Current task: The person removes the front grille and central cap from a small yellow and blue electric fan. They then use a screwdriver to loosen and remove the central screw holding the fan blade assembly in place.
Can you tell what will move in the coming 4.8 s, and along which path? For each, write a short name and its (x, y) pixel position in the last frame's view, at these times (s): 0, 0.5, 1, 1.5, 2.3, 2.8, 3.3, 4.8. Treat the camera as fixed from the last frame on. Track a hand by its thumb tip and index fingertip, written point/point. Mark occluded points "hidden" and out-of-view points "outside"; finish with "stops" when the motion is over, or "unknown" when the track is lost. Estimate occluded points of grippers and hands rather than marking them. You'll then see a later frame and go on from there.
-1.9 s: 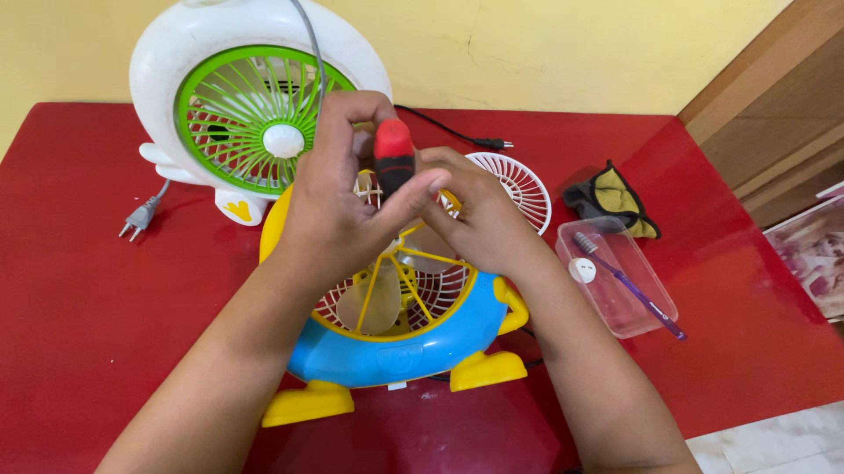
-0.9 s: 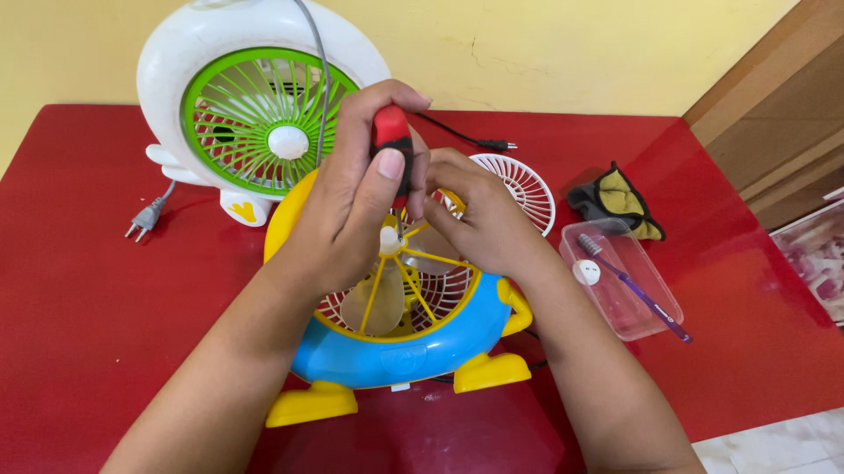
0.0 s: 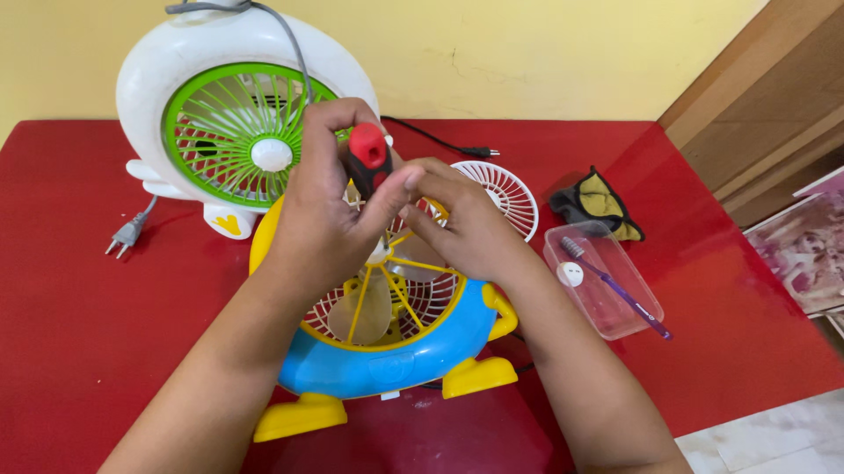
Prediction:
red and black screwdriver: (371, 169) (380, 158) (379, 158) (389, 162) (404, 150) (403, 157) (388, 157) (385, 152)
left hand: (414, 176)/(373, 127) (419, 171)/(393, 118) (406, 166)/(394, 123) (421, 174)/(381, 118) (397, 160)/(387, 88) (420, 179)/(390, 121) (422, 185)/(377, 103) (391, 174)/(379, 107)
right hand: (408, 216)/(395, 189) (404, 218)/(396, 198) (416, 214)/(401, 175) (389, 236)/(389, 148) (397, 229)/(403, 134) (404, 237)/(397, 191) (407, 242)/(402, 200) (395, 246)/(388, 195)

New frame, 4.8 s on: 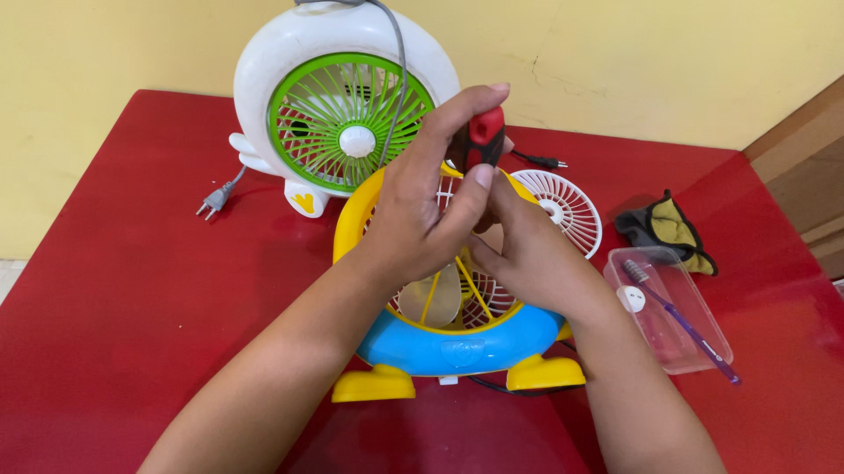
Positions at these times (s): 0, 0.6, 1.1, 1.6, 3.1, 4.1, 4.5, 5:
red and black screwdriver: (484, 150) (480, 150) (457, 141) (483, 147) (516, 184) (526, 161) (511, 161) (508, 168)
yellow and blue electric fan: (451, 269) (452, 269) (455, 270) (469, 258) (480, 256) (477, 256) (470, 249) (470, 254)
left hand: (485, 172)/(488, 108) (500, 167)/(472, 103) (477, 159)/(431, 97) (495, 157)/(440, 94) (531, 194)/(490, 156) (447, 152)/(456, 144) (443, 183)/(454, 171) (443, 206)/(458, 176)
right hand: (466, 243)/(466, 193) (467, 239)/(468, 192) (484, 247)/(475, 146) (554, 240)/(533, 152) (648, 226)/(642, 199) (501, 182)/(517, 153) (488, 185)/(510, 158) (488, 189)/(507, 154)

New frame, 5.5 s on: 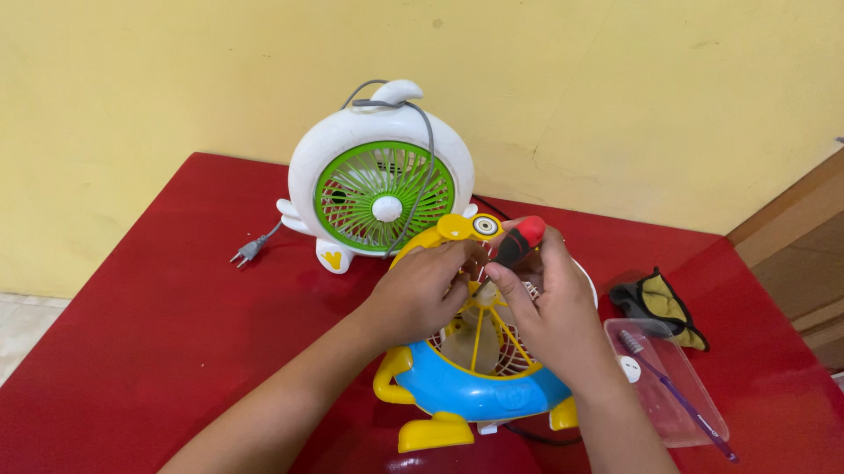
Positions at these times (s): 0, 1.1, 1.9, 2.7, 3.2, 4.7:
red and black screwdriver: (512, 248) (505, 245) (502, 241) (493, 233) (503, 235) (485, 237)
left hand: (466, 286)/(478, 260) (484, 290)/(477, 282) (480, 293)/(472, 282) (486, 287)/(465, 282) (487, 291)/(468, 284) (462, 283)/(481, 258)
right hand: (492, 267)/(508, 232) (504, 268)/(531, 195) (498, 270)/(542, 201) (494, 256)/(508, 188) (494, 221)/(529, 203) (496, 228)/(484, 188)

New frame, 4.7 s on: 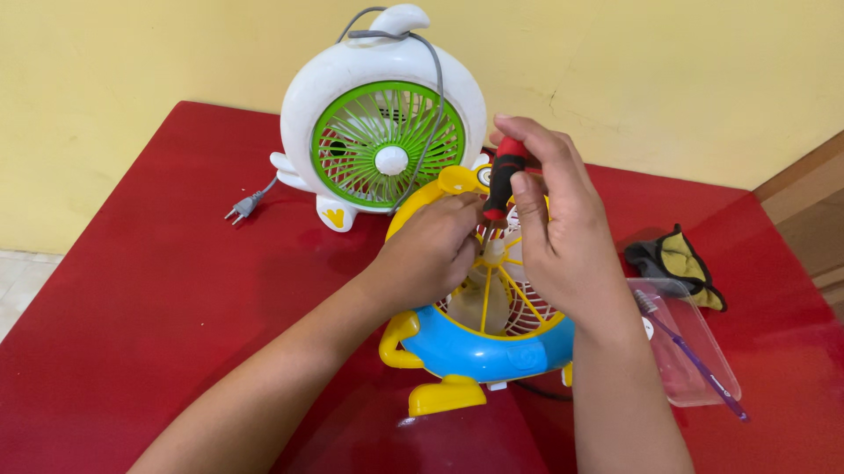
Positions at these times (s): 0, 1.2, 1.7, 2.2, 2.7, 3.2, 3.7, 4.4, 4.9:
left hand: (472, 239)/(493, 212) (470, 246)/(490, 232) (472, 248)/(490, 233) (469, 245)/(488, 232) (469, 247)/(487, 239) (469, 248)/(487, 237) (465, 248)/(486, 239) (468, 246)/(486, 241) (475, 243)/(489, 235)
right hand: (514, 176)/(503, 128) (501, 175)/(529, 145) (510, 174)/(521, 125) (513, 178)/(521, 132) (507, 181)/(513, 131) (506, 181)/(529, 132) (493, 183)/(522, 141) (490, 193)/(515, 153) (525, 190)/(536, 135)

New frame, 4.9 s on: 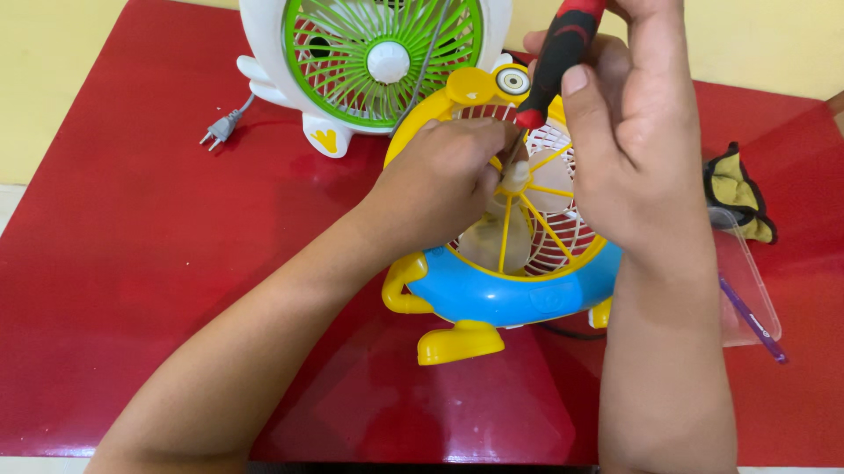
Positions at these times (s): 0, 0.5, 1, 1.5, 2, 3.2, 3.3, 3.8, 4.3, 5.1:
red and black screwdriver: (551, 74) (553, 78) (548, 78) (553, 80) (551, 86) (561, 90) (559, 93) (573, 99) (563, 83) (558, 84)
left hand: (491, 162)/(509, 152) (488, 167)/(511, 155) (494, 153)/(513, 128) (487, 161)/(500, 85) (481, 161)/(491, 101) stops
right hand: (565, 84)/outside (583, 56)/outside (555, 66)/(596, 5) (563, 60)/outside (567, 63)/outside (604, 50)/(626, 33) (595, 50)/(622, 32) (640, 48)/(652, 33) (607, 44)/(633, 19) (571, 60)/(629, 12)

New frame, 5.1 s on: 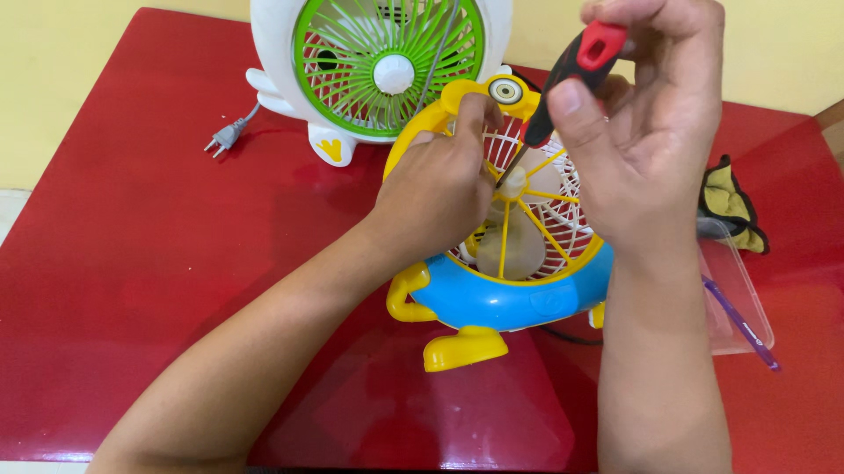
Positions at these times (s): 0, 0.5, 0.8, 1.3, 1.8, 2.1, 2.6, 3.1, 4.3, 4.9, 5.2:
red and black screwdriver: (551, 101) (554, 95) (553, 89) (555, 90) (539, 90) (570, 97) (549, 88) (544, 94) (542, 89) (548, 82) (552, 77)
left hand: (476, 170)/(487, 120) (483, 174)/(494, 156) (488, 172)/(501, 145) (487, 170)/(510, 136) (507, 177)/(511, 152) (514, 171)/(516, 162) (516, 171)/(508, 156) (522, 175)/(497, 163) (507, 164)/(515, 119) (501, 156)/(509, 123) (504, 156)/(516, 106)
right hand: (563, 79)/(616, 35) (578, 73)/(602, 24) (575, 60)/(610, 23) (549, 77)/(609, 30) (571, 76)/(582, 17) (541, 89)/(625, 33) (549, 86)/(632, 4) (526, 97)/(578, 29) (526, 98)/(600, 39) (557, 82)/(594, 8) (549, 75)/(601, 7)

